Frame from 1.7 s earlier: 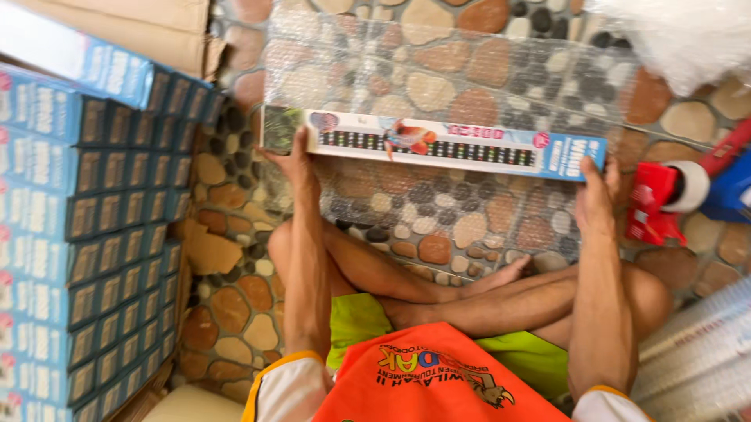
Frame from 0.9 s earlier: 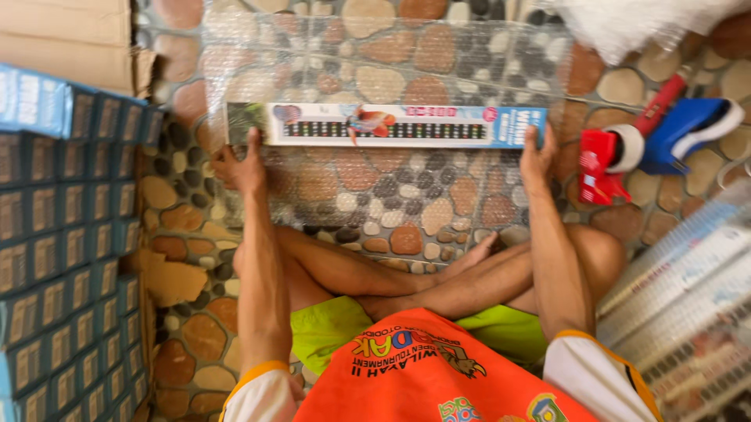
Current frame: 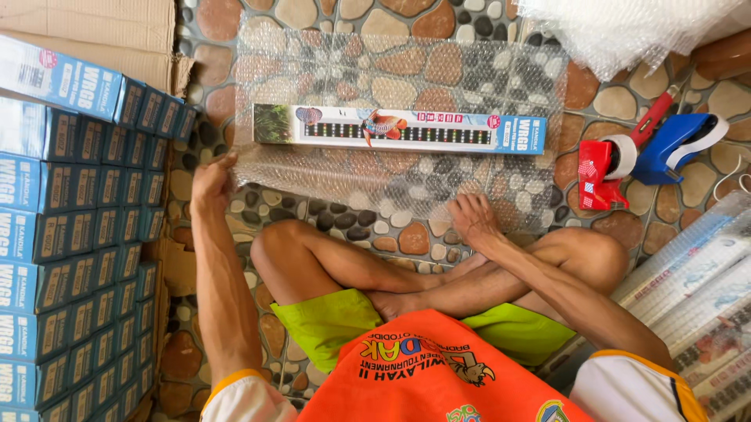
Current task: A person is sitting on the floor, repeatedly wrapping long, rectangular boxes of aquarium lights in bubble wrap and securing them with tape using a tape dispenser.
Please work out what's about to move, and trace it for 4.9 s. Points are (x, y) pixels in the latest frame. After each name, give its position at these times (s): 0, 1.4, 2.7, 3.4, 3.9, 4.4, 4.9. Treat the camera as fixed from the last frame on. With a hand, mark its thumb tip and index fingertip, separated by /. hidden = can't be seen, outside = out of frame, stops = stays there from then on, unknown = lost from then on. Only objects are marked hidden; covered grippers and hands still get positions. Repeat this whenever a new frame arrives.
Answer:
long aquarium light box: (399, 129) (403, 156) (385, 158) (385, 158) (388, 150) (387, 146) (382, 144)
bubble wrap sheet: (397, 135) (399, 118) (395, 130) (400, 155) (412, 148) (414, 142) (395, 140)
left hand: (240, 152)/(236, 155) (285, 166)/(281, 129) (425, 187)/(423, 133) (420, 178)/(423, 155) (428, 165)/(425, 137) (433, 158)/(426, 136) (432, 150)/(426, 133)
right hand: (445, 231)/(449, 210) (509, 198)/(516, 145) (451, 147)/(452, 141) (555, 179)/(545, 163) (608, 200)/(615, 193) (621, 217)/(627, 222) (526, 121)/(540, 139)

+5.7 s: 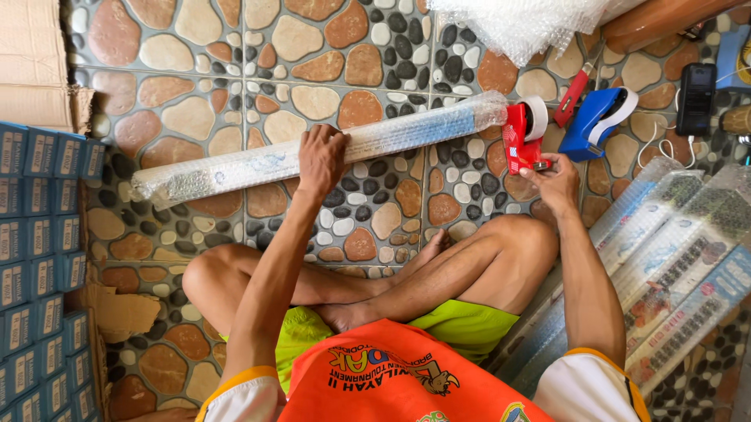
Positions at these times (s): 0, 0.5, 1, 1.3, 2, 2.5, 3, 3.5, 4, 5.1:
red tape dispenser: (524, 136) (520, 138) (520, 138) (520, 138) (503, 126) stops
left hand: (351, 142)/(349, 144) (352, 150)/(354, 146) (353, 153)/(354, 153) (353, 152)/(353, 153) (248, 167)/(247, 168) (245, 174)/(249, 172) (244, 173)/(245, 172) (204, 186)/(203, 166) (173, 186)/(179, 193) (188, 188)/(183, 183)
right hand: (518, 168)/(541, 155) (530, 174)/(540, 181) (455, 130)/(462, 137) (398, 146)/(418, 149) (484, 143)/(514, 144) (493, 162)/(509, 162) (283, 143)/(298, 149) (509, 144)/(529, 145) (506, 158)/(508, 163) (285, 195)/(292, 190)

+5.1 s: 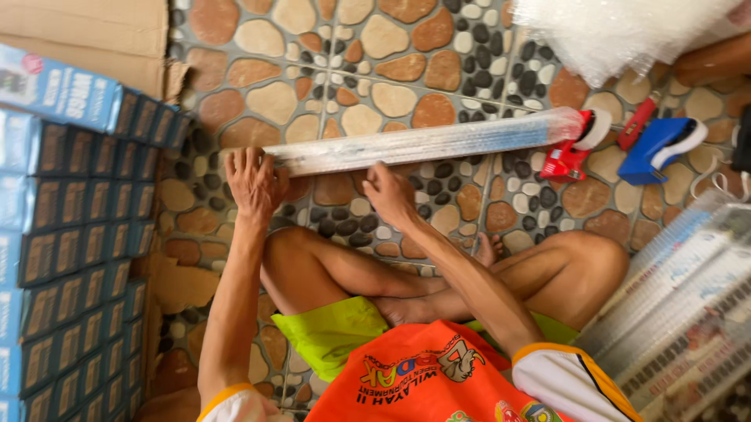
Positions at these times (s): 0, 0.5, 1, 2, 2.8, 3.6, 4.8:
long aquarium light box: (399, 148) (401, 144) (395, 133) (708, 216) (733, 317) hidden hidden
bubble wrap sheet: (401, 148) (401, 144) (395, 133) (708, 216) (733, 317) hidden hidden
stack of bubble wrap sheets: hidden hidden hidden hidden hidden outside (365, 137)
left hand: (281, 170)/(279, 165) (363, 178)/(355, 139) (363, 174)/(355, 110) (645, 234)/(700, 233) (520, 245)/(562, 253) (416, 161)/(396, 148) (209, 97)/(193, 91)
right hand: (368, 187)/(375, 183) (470, 169)/(491, 118) (459, 162)/(452, 104) (627, 311)/(702, 316) (673, 311)/(716, 317) (587, 25)/outside (533, 90)/(532, 125)

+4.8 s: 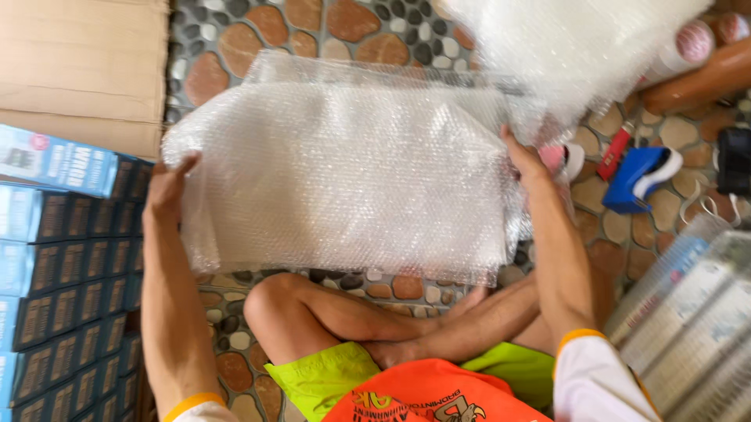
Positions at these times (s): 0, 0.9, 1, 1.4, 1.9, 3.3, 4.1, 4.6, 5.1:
long aquarium light box: (56, 162) (56, 162) outside (45, 150) (169, 160) (355, 184) (359, 179) (359, 179) (343, 179)
stack of bubble wrap sheets: (346, 176) (374, 177) (367, 171) (382, 184) stops
bubble wrap sheet: hidden hidden hidden hidden hidden (368, 187) (369, 191) (370, 154) (359, 162)
left hand: (198, 148)/(186, 143) (211, 164)/(177, 160) (170, 144)/(108, 146) (186, 163)/(119, 154) (266, 201)/(231, 220) (236, 172)/(212, 178) (370, 283)/(363, 243) (290, 161)/(300, 152) (269, 145)/(226, 132)
right hand: (504, 125)/(509, 155) (494, 148)/(529, 140) (506, 153)/(549, 134) (410, 230)/(417, 208) (324, 234)/(350, 206) (484, 193)/(492, 179) (440, 260)/(445, 258) (444, 146)/(450, 146) (449, 209)/(453, 167)

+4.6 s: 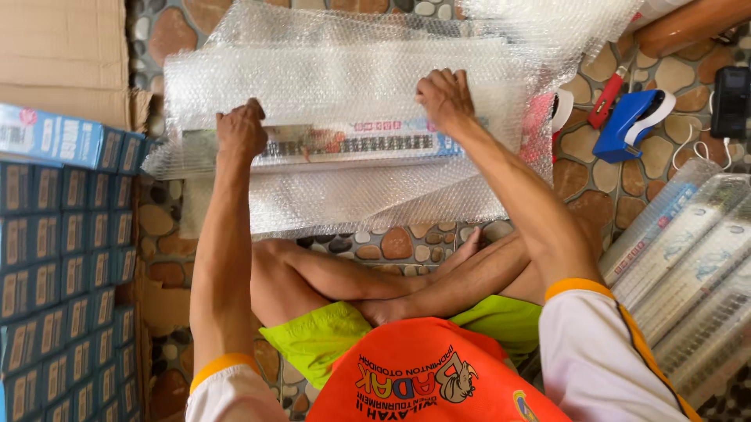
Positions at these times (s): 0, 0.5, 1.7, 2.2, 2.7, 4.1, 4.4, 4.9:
long aquarium light box: (329, 144) (313, 145) (349, 156) (332, 129) (330, 116) (319, 139) (317, 135) (308, 136)
bubble wrap sheet: (340, 117) (328, 127) (349, 139) (335, 123) (332, 112) (323, 137) (320, 132) (314, 133)
left hand: (256, 129)/(266, 119) (231, 113)/(181, 100) (260, 188)/(232, 153) (372, 150)/(347, 114) (378, 112)/(344, 88) (357, 138)/(333, 111) (350, 124)/(340, 114) (350, 115)/(339, 112)
right hand: (417, 105)/(422, 105) (425, 172)/(426, 126) (455, 171)/(466, 135) (446, 103)/(466, 113) (407, 124)/(416, 93) (545, 166)/(544, 169) (516, 171)/(518, 175) (433, 78)/(446, 75)

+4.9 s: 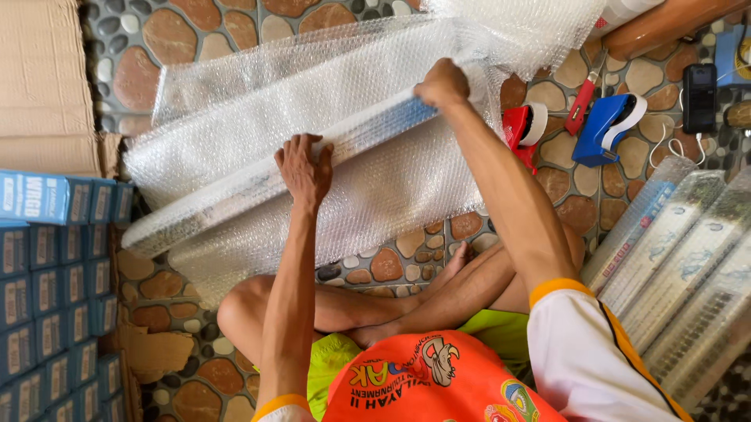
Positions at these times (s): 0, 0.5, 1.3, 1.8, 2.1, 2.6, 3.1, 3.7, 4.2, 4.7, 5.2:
red tape dispenser: (523, 135) (523, 135) (523, 135) (523, 135) (520, 143) (508, 147) stops
left hand: (334, 144)/(323, 141) (335, 145)/(327, 141) (330, 138)/(323, 140) (333, 139)/(325, 139) (340, 167)/(332, 142) (339, 165)/(329, 139) (338, 166)/(327, 152) (299, 184)/(281, 148) (189, 208)/(199, 204) (180, 214)/(186, 206) (184, 209)/(186, 210)
right hand: (415, 99)/(428, 96) (399, 91)/(420, 90) (401, 85)/(420, 81) (441, 115)/(457, 111) (524, 156)/(531, 153) (527, 183)/(532, 188) (393, 139)/(399, 149) (524, 170)/(541, 154) (511, 164)/(523, 164) (521, 192)/(528, 192) (220, 209)/(236, 207)

